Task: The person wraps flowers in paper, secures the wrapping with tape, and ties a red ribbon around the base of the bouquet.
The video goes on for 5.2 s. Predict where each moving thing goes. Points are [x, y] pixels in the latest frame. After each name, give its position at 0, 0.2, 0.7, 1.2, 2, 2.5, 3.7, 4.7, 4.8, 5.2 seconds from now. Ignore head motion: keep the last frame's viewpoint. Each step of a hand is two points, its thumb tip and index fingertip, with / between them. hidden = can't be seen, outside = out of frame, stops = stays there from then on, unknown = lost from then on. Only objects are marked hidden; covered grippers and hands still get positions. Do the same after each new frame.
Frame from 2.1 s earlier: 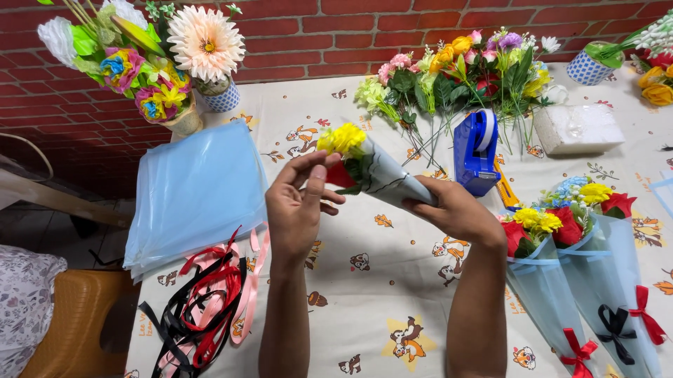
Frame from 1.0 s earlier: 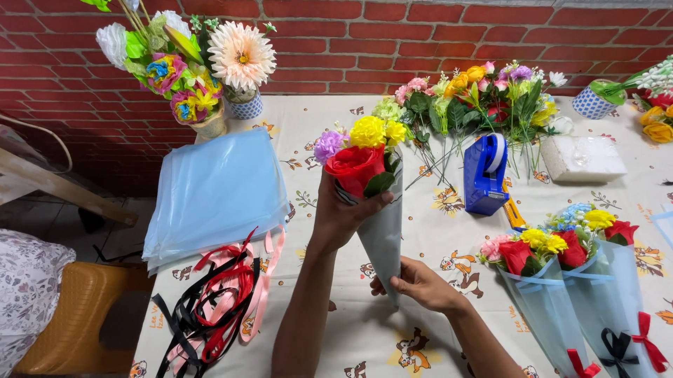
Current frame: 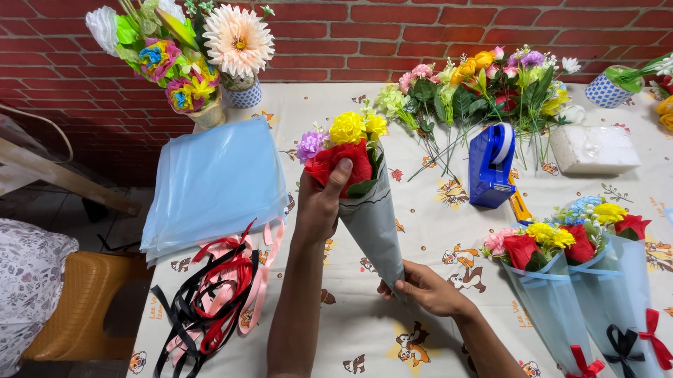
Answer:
flower bouquet in grey-blue paper cone: [366, 207] [366, 208] [366, 210] [371, 204] [345, 186] [342, 187] [373, 190] [374, 177] stops
left hand: [349, 161]/[355, 148] [351, 162]/[357, 148] [352, 177]/[326, 127] [382, 210]/[374, 156] [328, 160]/[316, 136] [321, 157]/[315, 133] [366, 144]/[354, 132] [369, 208]/[353, 194] [373, 224]/[357, 204] [380, 262]/[367, 225]
right hand: [396, 281]/[385, 283] [394, 284]/[382, 284] [397, 282]/[385, 280] [400, 274]/[389, 270] [401, 276]/[393, 270] [397, 296]/[394, 292] [390, 298]/[380, 292] [382, 264]/[390, 243] [380, 263]/[385, 247] [381, 270]/[380, 238]

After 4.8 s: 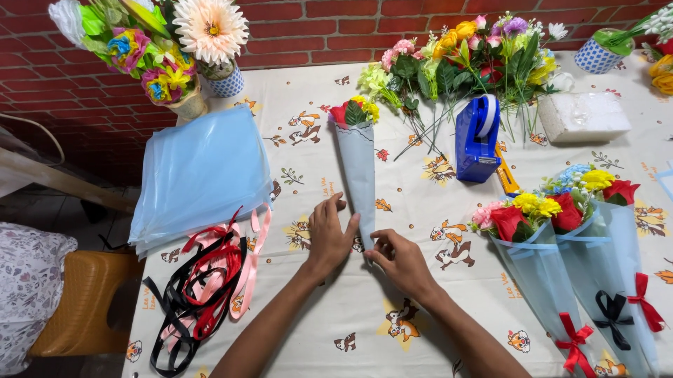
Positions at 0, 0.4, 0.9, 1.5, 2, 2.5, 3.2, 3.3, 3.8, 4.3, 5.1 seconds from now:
red satin ribbon: [224, 266] [224, 266] [224, 266] [220, 236] [225, 217] [339, 207] [383, 177] [399, 176] [477, 194] [436, 227] [397, 232]
left hand: [358, 214]/[342, 196] [367, 252]/[352, 216] [337, 227]/[337, 219] [230, 235]/[227, 230] [244, 206]/[248, 199] [330, 208]/[324, 193] [285, 213]/[289, 213] [292, 217]/[296, 221] [382, 306]/[382, 319] [373, 250]/[355, 237] [371, 265]/[359, 246]
right hand: [367, 254]/[372, 237] [367, 260]/[365, 228] [374, 241]/[376, 241] [379, 231]/[373, 235] [369, 242]/[363, 235] [330, 204]/[325, 198] [477, 138]/[470, 137] [497, 130]/[493, 129] [550, 109]/[560, 117] [436, 176]/[432, 179] [376, 213]/[366, 217]

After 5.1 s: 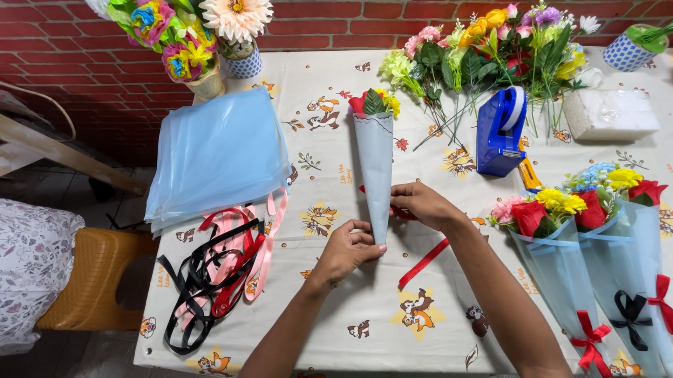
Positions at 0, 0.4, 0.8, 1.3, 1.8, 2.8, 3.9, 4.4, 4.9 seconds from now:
flower bouquet in grey-blue paper cone: [375, 158] [374, 159] [375, 160] [373, 172] stops
red satin ribbon: [412, 218] [403, 220] [402, 219] [397, 211] [396, 211] [381, 213] [386, 170] stops
left hand: [385, 250]/[372, 232] [376, 225]/[371, 221] [350, 181]/[351, 183] [319, 152]/[321, 149] [313, 148]/[315, 145] [351, 156]/[347, 159] [377, 166]/[371, 145] [387, 172]/[369, 138] [395, 178]/[384, 151]
right hand: [390, 200]/[380, 203] [384, 205]/[378, 189] [381, 209]/[381, 192] [397, 213]/[395, 204] [427, 217]/[420, 211] [397, 220]/[386, 219] [392, 185]/[385, 178] [396, 187]/[388, 183] [395, 181]/[390, 172]

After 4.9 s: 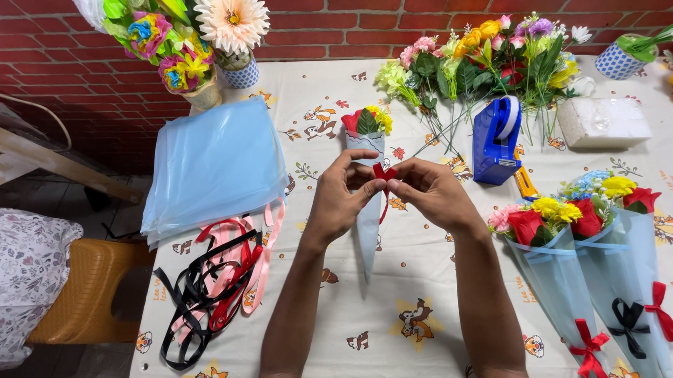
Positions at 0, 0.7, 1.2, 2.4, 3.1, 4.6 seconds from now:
red satin ribbon: [385, 177] [383, 177] [387, 175] [380, 185] [375, 193] [369, 208]
left hand: [390, 183]/[379, 156] [389, 182]/[382, 166] [391, 176]/[385, 170] [382, 181]/[379, 178] [384, 179]/[379, 174] [341, 190]/[344, 178]
right hand: [390, 185]/[385, 176] [392, 173]/[387, 169] [395, 172]/[400, 162] [388, 190]/[385, 188] [387, 200]/[385, 188] [409, 194]/[407, 188]

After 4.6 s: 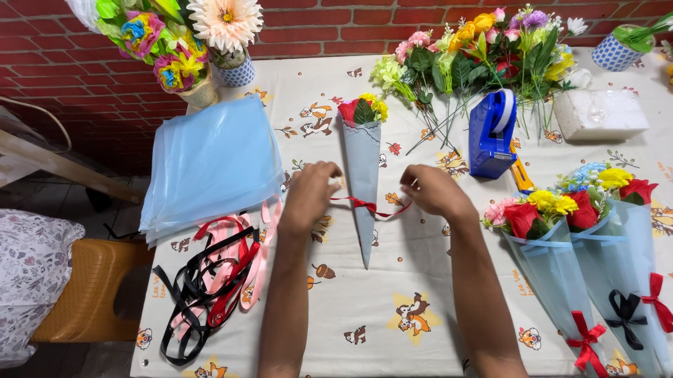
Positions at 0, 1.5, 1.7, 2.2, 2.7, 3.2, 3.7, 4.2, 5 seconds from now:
left hand: [337, 187]/[339, 175] [355, 204]/[355, 202] [356, 201]/[354, 202] [352, 197]/[351, 201] [357, 190]/[353, 199] [362, 193]/[359, 202] [364, 200]/[366, 202] [366, 206]/[366, 200] [364, 206]/[367, 195]
right hand: [405, 189]/[403, 184] [383, 207]/[384, 204] [383, 202]/[387, 199] [383, 201]/[385, 200] [385, 206]/[385, 204] [389, 205]/[392, 216] [378, 207]/[375, 205] [377, 204]/[372, 201] [375, 206]/[371, 195]

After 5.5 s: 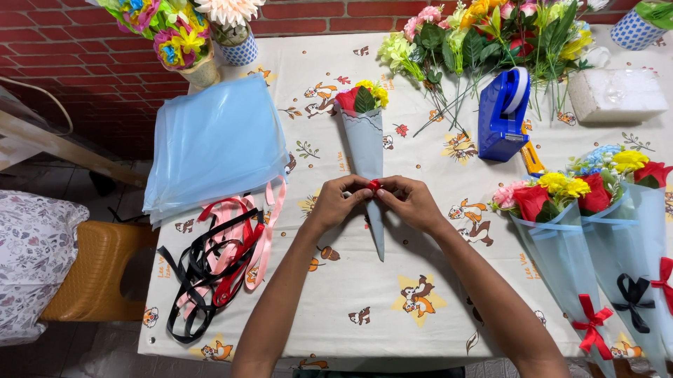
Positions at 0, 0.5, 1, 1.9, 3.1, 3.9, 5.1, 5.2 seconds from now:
red satin ribbon: [374, 186] [372, 189] [372, 192] [369, 195] [372, 196] [361, 198] stops
left hand: [373, 190]/[374, 183] [372, 193]/[366, 179] [372, 198]/[370, 191] [366, 187]/[367, 187] [367, 196]/[366, 195] [364, 192]/[363, 190] [329, 167]/[336, 172] [330, 169]/[335, 174]
right hand: [379, 192]/[374, 182] [378, 195]/[372, 183] [377, 202]/[371, 191] [376, 189]/[376, 189] [375, 198]/[374, 199] [370, 201]/[369, 195] [397, 202]/[392, 184] [406, 194]/[405, 184]

